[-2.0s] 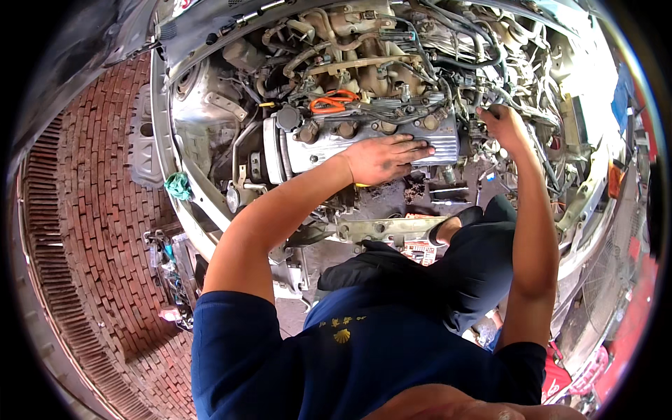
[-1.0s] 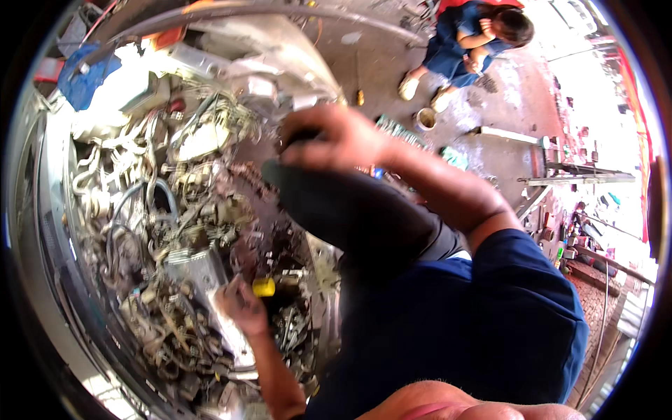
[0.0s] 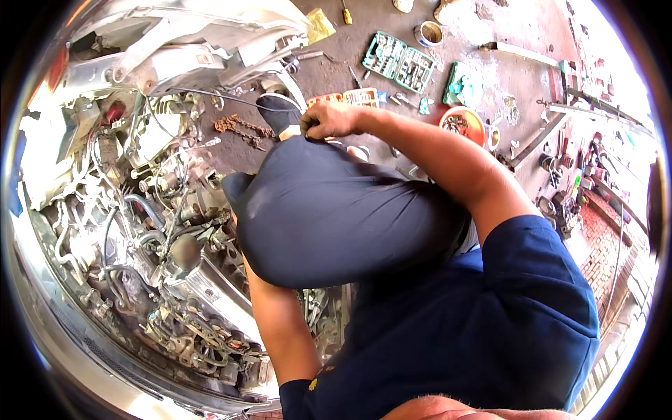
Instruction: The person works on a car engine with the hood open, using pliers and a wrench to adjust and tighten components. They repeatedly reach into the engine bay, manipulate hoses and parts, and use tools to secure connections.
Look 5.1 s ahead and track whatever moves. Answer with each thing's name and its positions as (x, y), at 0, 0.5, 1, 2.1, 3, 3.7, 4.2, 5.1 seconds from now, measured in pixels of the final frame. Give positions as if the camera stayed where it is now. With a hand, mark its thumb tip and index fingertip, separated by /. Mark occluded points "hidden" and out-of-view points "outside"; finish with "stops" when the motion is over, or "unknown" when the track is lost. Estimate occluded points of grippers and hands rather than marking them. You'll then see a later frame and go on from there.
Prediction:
left hand: (251, 186)/(259, 179) (225, 249)/(222, 229) (343, 285)/(328, 276) (269, 299)/(244, 286) (242, 295)/(234, 286) (238, 288)/(231, 282) (243, 292)/(231, 283) (254, 305)/(240, 294)
right hand: (311, 136)/(306, 136) (342, 176)/(335, 177) (442, 226)/(422, 220) (152, 240)/(143, 215) (132, 197)/(133, 178) (127, 190)/(124, 178) (147, 178)/(144, 161) (401, 84)/(391, 72)

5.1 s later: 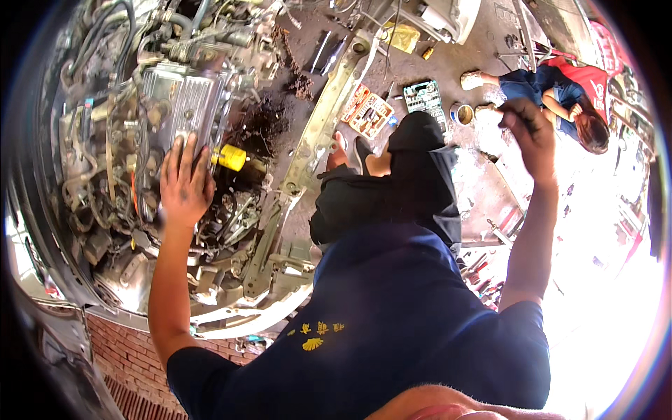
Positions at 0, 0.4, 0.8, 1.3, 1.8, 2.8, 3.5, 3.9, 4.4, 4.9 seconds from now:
blue-handled long-nose pliers: hidden hidden hidden hidden hidden (240, 361) (341, 200) (318, 78) outside outside
left hand: (203, 171)/(205, 146) (244, 202)/(238, 175) (314, 321)/(302, 317) (311, 323)/(310, 321) (279, 321)/(282, 320) (234, 353)/(231, 353) (330, 237)/(322, 227) (212, 155)/(206, 132) (211, 155)/(209, 134) (212, 156)/(213, 137)
right hand: (504, 115)/(501, 107) (425, 170)/(425, 164) (375, 151)/(377, 146) (355, 148)/(360, 143) (386, 187)/(393, 175) (363, 245)/(366, 230) (349, 229)/(346, 205) (345, 117)/(322, 109) (269, 4)/outside outside

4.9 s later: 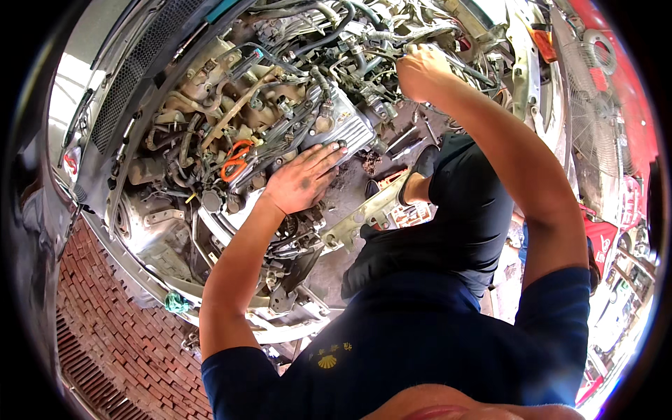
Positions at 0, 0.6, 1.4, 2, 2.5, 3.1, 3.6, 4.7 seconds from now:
blue-handled long-nose pliers: (386, 56) (373, 54) (368, 54) (371, 53) (365, 55) (363, 54) (368, 53) (379, 59)
right hand: (415, 84)/(414, 79) (402, 77)/(400, 67) (400, 80)/(400, 73) (400, 86)/(394, 74) (398, 84)/(393, 73) (394, 81)/(389, 64) (402, 78)/(395, 67) (412, 79)/(404, 74)

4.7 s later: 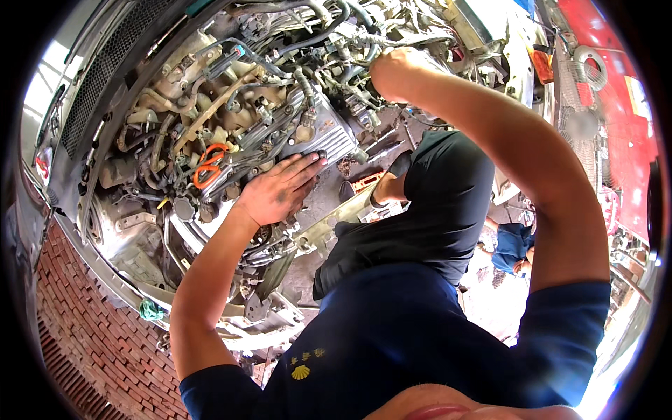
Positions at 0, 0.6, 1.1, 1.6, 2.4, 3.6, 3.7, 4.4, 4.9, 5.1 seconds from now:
blue-handled long-nose pliers: (364, 64) (376, 79) (371, 83) (367, 78) (363, 75) (371, 71) (370, 72) (370, 80) (373, 86) (391, 86)
right hand: (397, 88)/(389, 82) (393, 95)/(399, 97) (376, 101)/(390, 100) (370, 106)/(388, 104) (375, 100)/(385, 99) (395, 89)/(397, 86) (394, 90)/(398, 88) (389, 104)/(398, 100) (391, 101)/(389, 94) (403, 97)/(396, 87)

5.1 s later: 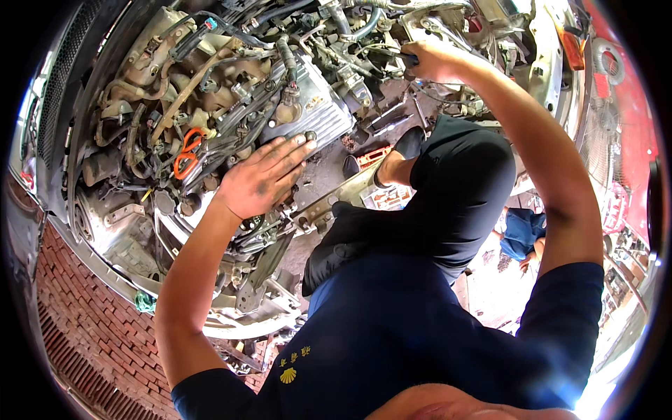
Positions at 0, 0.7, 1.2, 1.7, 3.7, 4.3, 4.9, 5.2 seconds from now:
blue-handled long-nose pliers: (399, 56) (385, 34) (378, 32) (373, 21) (393, 46) (377, 55) (357, 51) (354, 51)
left hand: (286, 184)/(300, 165) (291, 182)/(300, 167) (292, 179)/(297, 167) (290, 179)/(295, 166) (293, 176)/(304, 162) (312, 32)/(315, 28) (338, 7)/(328, 19) (332, 8)/(329, 22)
right hand: (413, 68)/(404, 57) (407, 42)/(417, 43) (399, 32)/(410, 33) (393, 28)/(403, 23) (417, 53)/(410, 42) (390, 79)/(397, 56) (367, 76)/(383, 53) (368, 74)/(383, 53)

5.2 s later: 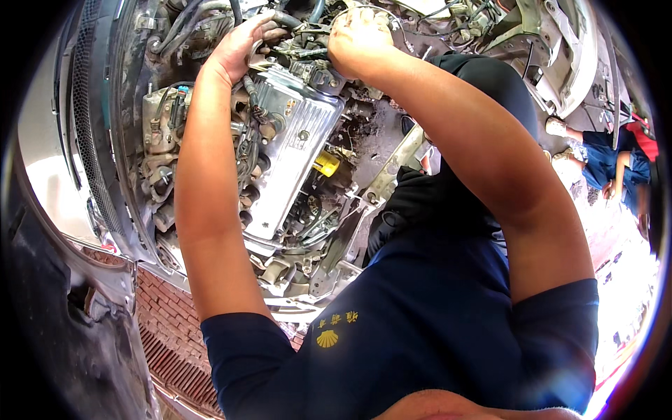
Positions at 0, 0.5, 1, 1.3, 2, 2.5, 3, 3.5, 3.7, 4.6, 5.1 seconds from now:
blue-handled long-nose pliers: (321, 31) (322, 30) (324, 29) (328, 28) (319, 33) (341, 21) (349, 27) (344, 31) (353, 29) (341, 29) (330, 32)
left hand: (271, 11)/(286, 19) (274, 14)/(291, 19) (274, 14)/(288, 20) (273, 14)/(287, 20) (282, 10)/(298, 19) (287, 5)/(304, 14) (276, 10)/(297, 21) (272, 10)/(290, 19) (269, 10)/(283, 19) (270, 10)/(291, 22) (274, 8)/(290, 22)
right hand: (346, 45)/(350, 17) (345, 38)/(350, 18) (346, 39)/(350, 24) (349, 39)/(352, 30) (365, 54)/(364, 51) (376, 50)/(376, 48) (376, 47)/(379, 45) (363, 48)/(368, 39) (366, 42)/(367, 32) (373, 50)/(370, 40) (364, 57)/(359, 50)

